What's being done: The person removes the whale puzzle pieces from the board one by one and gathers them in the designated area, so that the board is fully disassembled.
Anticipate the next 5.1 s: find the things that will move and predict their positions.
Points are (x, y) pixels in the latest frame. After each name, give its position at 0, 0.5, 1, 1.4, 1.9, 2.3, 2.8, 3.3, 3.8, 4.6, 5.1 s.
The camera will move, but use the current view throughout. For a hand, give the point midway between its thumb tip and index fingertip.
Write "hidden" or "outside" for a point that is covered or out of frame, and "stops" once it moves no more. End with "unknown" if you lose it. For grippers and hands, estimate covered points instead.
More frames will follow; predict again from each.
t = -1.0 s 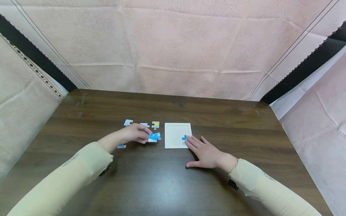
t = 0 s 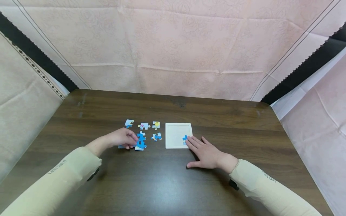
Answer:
light blue puzzle corner piece: (185, 140) (185, 140) (185, 140) (185, 140) (185, 140) (185, 140) (189, 138) (190, 138) (187, 133) (169, 130) (161, 137)
left hand: (136, 143) (139, 140) (165, 135) (178, 135) (183, 135) (186, 134) (187, 135) (188, 135) (185, 130) (168, 127) (159, 134)

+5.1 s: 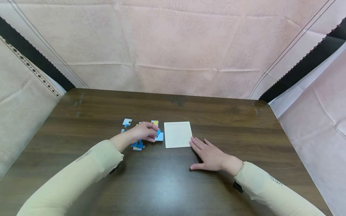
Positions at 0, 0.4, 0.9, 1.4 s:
light blue puzzle corner piece: (159, 136) (156, 141) (154, 147) (155, 148)
left hand: (158, 133) (155, 136) (153, 142) (153, 140)

